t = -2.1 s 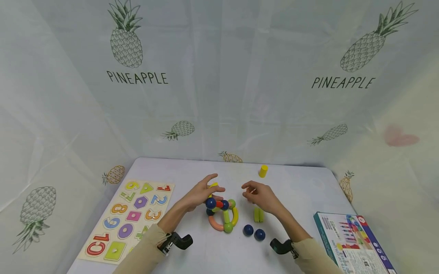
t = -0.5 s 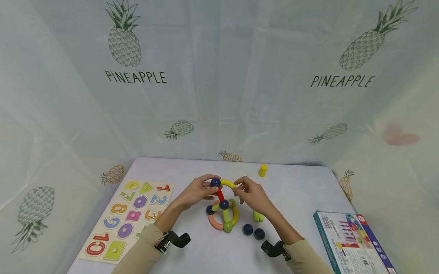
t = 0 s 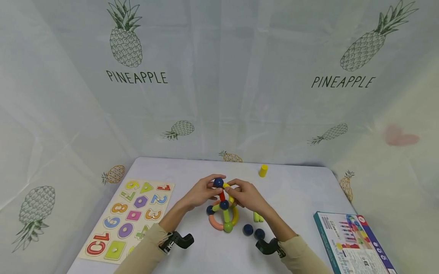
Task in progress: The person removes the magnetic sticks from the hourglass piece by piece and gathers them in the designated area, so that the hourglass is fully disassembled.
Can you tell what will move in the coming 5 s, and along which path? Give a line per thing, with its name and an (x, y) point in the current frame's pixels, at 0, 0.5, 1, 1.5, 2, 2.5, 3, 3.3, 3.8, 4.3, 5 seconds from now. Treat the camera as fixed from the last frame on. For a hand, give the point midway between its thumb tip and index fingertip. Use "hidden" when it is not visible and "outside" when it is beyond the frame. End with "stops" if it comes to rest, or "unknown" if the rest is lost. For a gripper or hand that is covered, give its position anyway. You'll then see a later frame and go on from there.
yellow curved magnetic stick: (230, 191) (233, 192) (248, 188) (263, 187) (261, 192) stops
left hand: (224, 186) (226, 190) (221, 189) (221, 189) (221, 188) (221, 188) (222, 188) (222, 188) (222, 187) (224, 186) (224, 197)
right hand: (226, 191) (229, 193) (247, 187) (264, 186) (265, 191) (264, 193) (263, 194) (264, 192) (247, 185) (221, 184) (218, 185)

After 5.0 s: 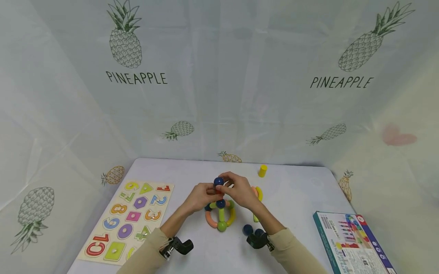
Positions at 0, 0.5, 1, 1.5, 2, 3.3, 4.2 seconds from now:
dark blue magnetic ball: (219, 182) (223, 168) (233, 203) (235, 224) (236, 227) (231, 222) (231, 222)
red magnetic stick: (219, 193) (218, 189) (214, 187) (213, 186) (214, 186) (214, 187) (219, 185)
dark blue magnetic ball: (220, 203) (219, 201) (215, 198) (215, 197) (215, 197) (216, 196) (213, 192)
light green magnetic stick: (222, 215) (219, 212) (216, 209) (215, 208) (216, 208) (216, 209) (214, 205)
light green magnetic stick: (213, 205) (211, 202) (208, 200) (207, 199) (207, 199) hidden hidden
magnetic hourglass ring base: (220, 215) (218, 212) (215, 209) (215, 208) (215, 208) (215, 208) (214, 205)
left hand: (224, 197) (221, 194) (217, 191) (216, 189) (216, 190) (219, 200) (218, 195)
right hand: (218, 185) (223, 172) (232, 207) (234, 228) (236, 231) (221, 192) (219, 185)

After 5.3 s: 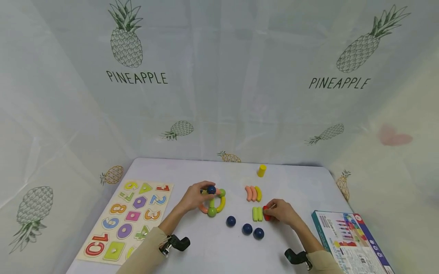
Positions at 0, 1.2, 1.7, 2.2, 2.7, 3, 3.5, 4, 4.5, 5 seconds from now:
dark blue magnetic ball: (230, 221) (230, 221) (230, 221) (230, 221) (230, 221) (230, 221) (230, 221) (236, 229) (238, 232) (238, 232)
dark blue magnetic ball: (211, 190) (216, 190) (220, 191) (222, 191) (222, 191) (220, 191) (224, 213) (227, 221) (230, 222) (233, 222)
light green magnetic stick: (212, 202) (222, 199) hidden hidden hidden hidden hidden (225, 197) stops
light green magnetic stick: (204, 193) hidden hidden hidden hidden hidden hidden (215, 194) stops
magnetic hourglass ring base: (212, 201) (217, 202) stops
left hand: (215, 192) (220, 195) (224, 195) (225, 195) (226, 195) (226, 195) stops
right hand: (267, 214) (225, 194) (220, 194) (221, 193) (220, 192) (221, 194) (222, 217) (226, 225) stops

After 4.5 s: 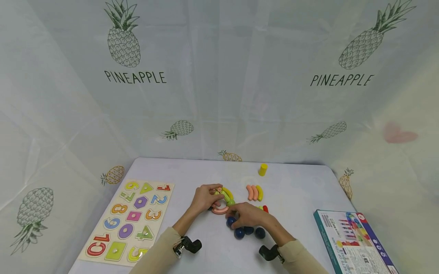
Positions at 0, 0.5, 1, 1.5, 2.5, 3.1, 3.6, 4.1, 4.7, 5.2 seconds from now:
light green magnetic stick: (226, 196) (226, 197) (226, 197) (226, 196) (227, 197) (227, 196) (229, 195) (242, 190) (272, 206) (272, 214)
right hand: (230, 227) (230, 225) (230, 203) (226, 201) (227, 201) (228, 198) (229, 200) (242, 193) (273, 206) (273, 214)

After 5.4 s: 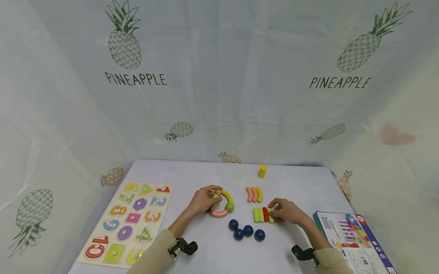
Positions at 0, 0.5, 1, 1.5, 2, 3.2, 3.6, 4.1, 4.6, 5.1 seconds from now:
pink straight magnetic stick: (218, 192) (218, 193) (223, 194) (223, 195) (226, 194) (259, 191) (276, 207) (275, 216) stops
left hand: (222, 197) (223, 196) (227, 200) (219, 197) (214, 198) (215, 198) (215, 198) (216, 197) (215, 198) (212, 198)
right hand: (271, 215) (271, 206) (236, 197) (224, 198) (226, 197) (258, 194) (276, 209) (277, 217) (278, 213) (250, 199)

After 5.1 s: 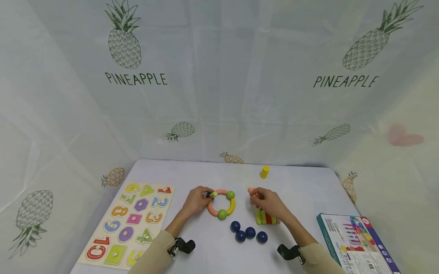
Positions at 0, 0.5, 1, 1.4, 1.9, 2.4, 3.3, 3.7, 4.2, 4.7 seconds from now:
light green magnetic stick: (214, 194) (214, 195) (214, 194) (214, 195) (215, 189) (242, 193) (283, 216) stops
right hand: (252, 200) (218, 198) (212, 198) (212, 199) (214, 194) (242, 196) (283, 216) (282, 216) (277, 204) (235, 206)

